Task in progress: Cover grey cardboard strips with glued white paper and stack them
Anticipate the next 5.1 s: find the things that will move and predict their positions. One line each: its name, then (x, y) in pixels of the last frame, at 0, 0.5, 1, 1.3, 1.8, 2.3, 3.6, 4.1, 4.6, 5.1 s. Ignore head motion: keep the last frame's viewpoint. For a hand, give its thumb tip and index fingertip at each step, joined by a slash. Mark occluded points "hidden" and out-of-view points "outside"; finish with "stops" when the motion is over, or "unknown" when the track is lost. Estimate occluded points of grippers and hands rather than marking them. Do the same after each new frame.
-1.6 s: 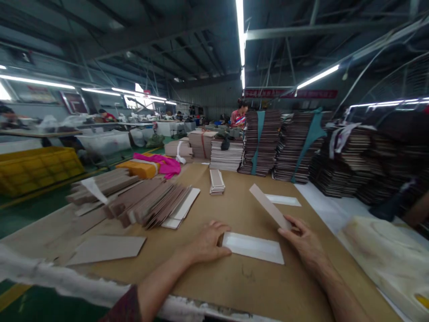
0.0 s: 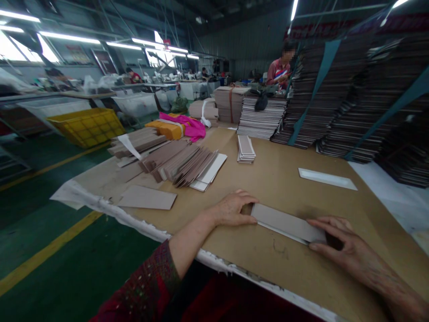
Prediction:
grey cardboard strip: (287, 224) (287, 225) (287, 225) (286, 224) (285, 223) (283, 223) (282, 225) (279, 251) (280, 226) (247, 138)
white paper strip: (284, 233) (284, 233) (284, 233) (284, 233) (284, 233) (284, 233) (281, 228) (279, 254) (278, 228) (246, 139)
left hand: (258, 226)/(262, 205) (257, 223)/(261, 208) (255, 221)/(260, 208) (255, 219)/(260, 207) (255, 218)/(260, 207) (254, 218)/(259, 207) (262, 238)/(269, 229) (256, 233)/(264, 231) (252, 213)/(257, 197) (244, 199)/(243, 189)
right hand: (310, 242)/(306, 223) (310, 243)/(306, 225) (310, 242)/(305, 224) (311, 240)/(304, 222) (315, 243)/(303, 223) (315, 242)/(301, 223) (300, 253)/(299, 227) (294, 293)/(287, 258) unknown

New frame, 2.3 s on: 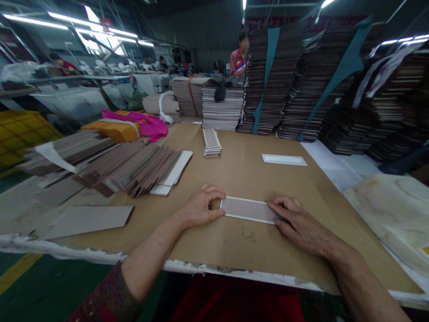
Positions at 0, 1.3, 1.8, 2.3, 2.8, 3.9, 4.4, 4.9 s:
grey cardboard strip: (251, 210) (250, 212) (250, 237) (246, 215) (211, 132) (211, 139) stops
white paper strip: (251, 211) (249, 215) (249, 240) (244, 217) (210, 133) (211, 140) stops
white paper strip: (284, 160) (284, 160) (284, 160) (284, 160) (284, 160) (284, 160) (279, 158) (272, 167)
left hand: (223, 212)/(227, 200) (231, 230)/(237, 219) (225, 228)/(233, 224) (217, 210)/(222, 191) (211, 196)/(211, 185) (217, 196)/(219, 194) stops
right hand: (277, 221)/(266, 207) (266, 234)/(265, 210) (266, 271)/(257, 242) unknown

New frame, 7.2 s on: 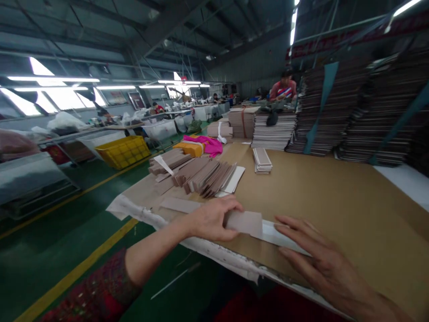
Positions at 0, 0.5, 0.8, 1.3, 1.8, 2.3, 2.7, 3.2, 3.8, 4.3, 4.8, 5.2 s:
grey cardboard strip: (236, 221) (287, 210) (304, 219) (289, 236) (291, 238) (290, 238) (289, 238) (286, 238) stops
left hand: (236, 233)/(243, 215) (260, 216)/(268, 188) (254, 240)/(255, 212) (257, 242)/(257, 216) (257, 237)/(259, 219) (257, 235)/(260, 220) (256, 235)/(260, 222) (255, 232)/(259, 221) (255, 232)/(259, 220) (253, 232)/(268, 228) (256, 234)/(266, 233) (255, 234)/(261, 216)
right hand: (287, 249)/(276, 229) (317, 236)/(311, 219) (338, 243)/(331, 229) (322, 255)/(313, 238) (319, 255)/(310, 239) (318, 256)/(309, 240) (318, 255)/(309, 240) (319, 253)/(307, 239) (321, 254)/(306, 241) (316, 259)/(305, 243) stops

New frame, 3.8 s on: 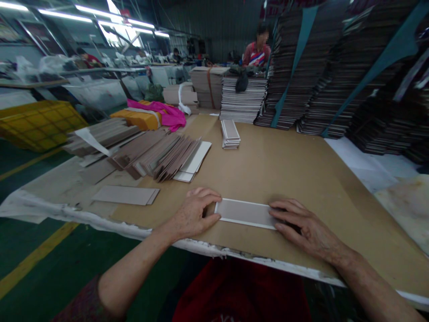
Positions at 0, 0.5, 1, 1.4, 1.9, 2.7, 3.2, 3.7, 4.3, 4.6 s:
white paper strip: (247, 215) (247, 215) (247, 215) (248, 217) (246, 215) (245, 216) (239, 217) stops
left hand: (219, 215)/(223, 202) (216, 216)/(232, 209) (218, 218)/(229, 215) (217, 218)/(225, 198) (218, 215)/(227, 197) (216, 221)/(223, 193) stops
right hand: (280, 226)/(267, 216) (274, 231)/(266, 217) (275, 231)/(267, 216) (276, 231)/(268, 216) (276, 233)/(268, 216) (279, 231)/(271, 212) (231, 214)/(224, 202) (225, 214)/(223, 214) stops

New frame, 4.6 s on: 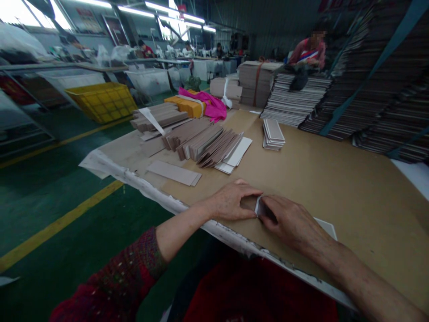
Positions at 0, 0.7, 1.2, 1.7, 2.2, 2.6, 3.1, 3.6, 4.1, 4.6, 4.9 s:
white paper strip: (291, 220) (289, 218) (292, 223) (312, 225) (272, 235) (294, 258) (293, 255) (294, 261) (295, 262) stops
grey cardboard strip: (291, 219) (289, 217) (291, 221) (310, 224) (270, 233) (290, 255) (290, 253) (291, 258) stops
left hand: (256, 217)/(264, 194) (256, 217)/(265, 193) (255, 213)/(262, 185) (255, 192)/(246, 178) (268, 200)/(280, 202) (299, 230)/(305, 232) (305, 234)/(310, 246) (311, 229)/(309, 234) (314, 232)/(309, 236) (312, 232)/(305, 229) (317, 236)/(311, 234)
right hand: (265, 214)/(262, 211) (269, 214)/(264, 197) (295, 229)/(297, 215) (314, 218)/(308, 222) (328, 227)/(324, 228) (319, 223)/(310, 211) (318, 220)/(317, 217) (316, 219)/(324, 230) (320, 215)/(325, 227) (321, 211)/(324, 224) (320, 210)/(324, 222)

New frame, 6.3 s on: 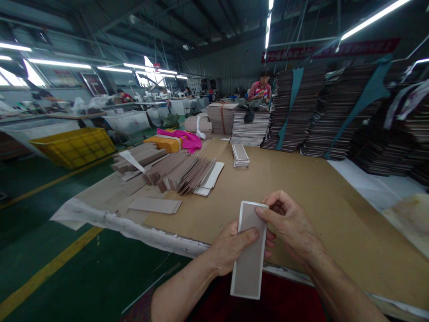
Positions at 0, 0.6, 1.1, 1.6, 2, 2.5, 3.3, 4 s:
white paper strip: (250, 250) (252, 245) (257, 236) (263, 234) (258, 243) (252, 240) (251, 210) (223, 213)
grey cardboard strip: (250, 250) (252, 245) (257, 236) (263, 234) (258, 243) (252, 240) (251, 210) (223, 213)
left hand: (261, 232)/(267, 231) (258, 241)/(262, 242) (256, 250)/(256, 252) (266, 250)/(262, 254) (259, 234)/(257, 248) (256, 234)/(250, 245) (224, 217)/(228, 215) (247, 217)/(249, 215)
right hand: (256, 207)/(269, 208) (263, 201)/(276, 197) (270, 195)/(286, 190) (266, 199)/(268, 200) (264, 207)/(267, 210) (269, 211)/(268, 216) (276, 198)/(274, 199) (263, 215)/(259, 220)

